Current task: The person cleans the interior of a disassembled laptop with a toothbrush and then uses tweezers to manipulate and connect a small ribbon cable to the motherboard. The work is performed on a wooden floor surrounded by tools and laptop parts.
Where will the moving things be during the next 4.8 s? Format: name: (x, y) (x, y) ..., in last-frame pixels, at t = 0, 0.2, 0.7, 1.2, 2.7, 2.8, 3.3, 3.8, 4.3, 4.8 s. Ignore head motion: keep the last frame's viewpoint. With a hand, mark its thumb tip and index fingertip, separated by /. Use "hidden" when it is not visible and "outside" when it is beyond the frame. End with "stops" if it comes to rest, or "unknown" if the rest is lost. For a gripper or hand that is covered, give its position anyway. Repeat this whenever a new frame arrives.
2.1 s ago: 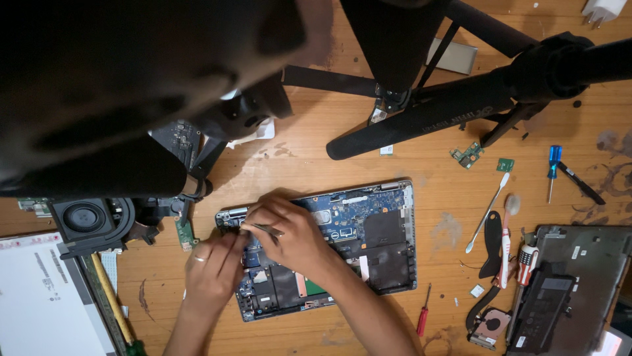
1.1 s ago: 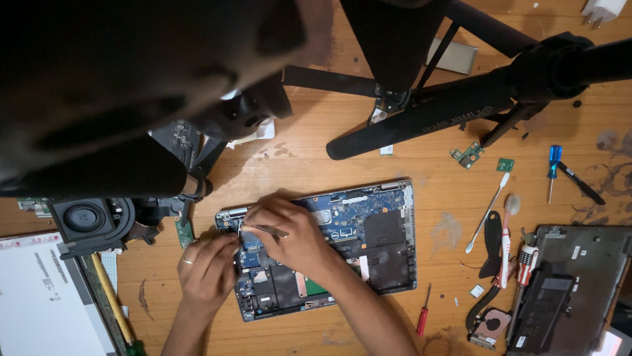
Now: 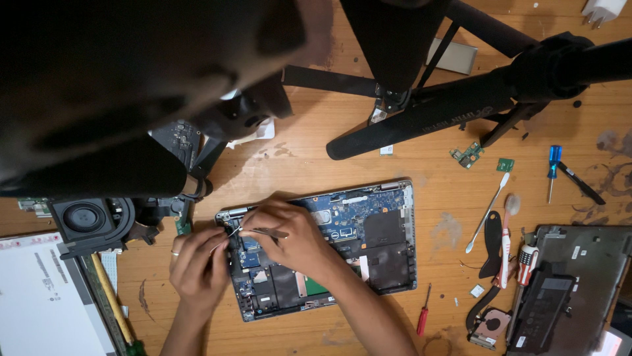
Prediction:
left hand: (224, 239)/(222, 234) (225, 236)/(224, 231) (228, 235)/(228, 229) (228, 232)/(227, 228) (227, 233)/(228, 229) (227, 235)/(228, 232) (226, 250)/(233, 236) (227, 257)/(234, 236) (237, 260)/(237, 246) (236, 268)/(235, 256)

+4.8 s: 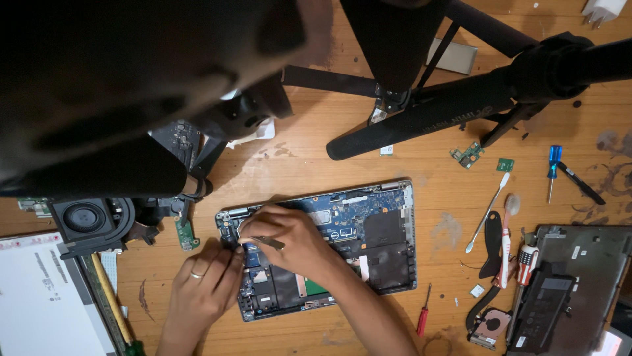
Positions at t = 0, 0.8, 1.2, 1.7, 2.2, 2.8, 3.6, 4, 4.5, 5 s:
metal tweezers: (266, 241) (267, 238) (264, 242) (262, 247) (261, 248) (262, 250) (390, 276) (439, 286) (430, 284) (430, 284)
small white wireless card: (477, 291) (477, 291) (477, 291) (477, 291) (477, 291) (477, 291) (477, 291) (477, 291) (474, 288) (411, 282)
right hand: (248, 239)/(247, 236) (247, 243)/(246, 238) (246, 247)/(244, 242) (243, 251)/(245, 246) (245, 250)/(247, 245) (244, 251)/(249, 247) (287, 328)/(287, 319) (435, 306)/(444, 304) (474, 299)/(481, 289) (473, 309)/(474, 298)

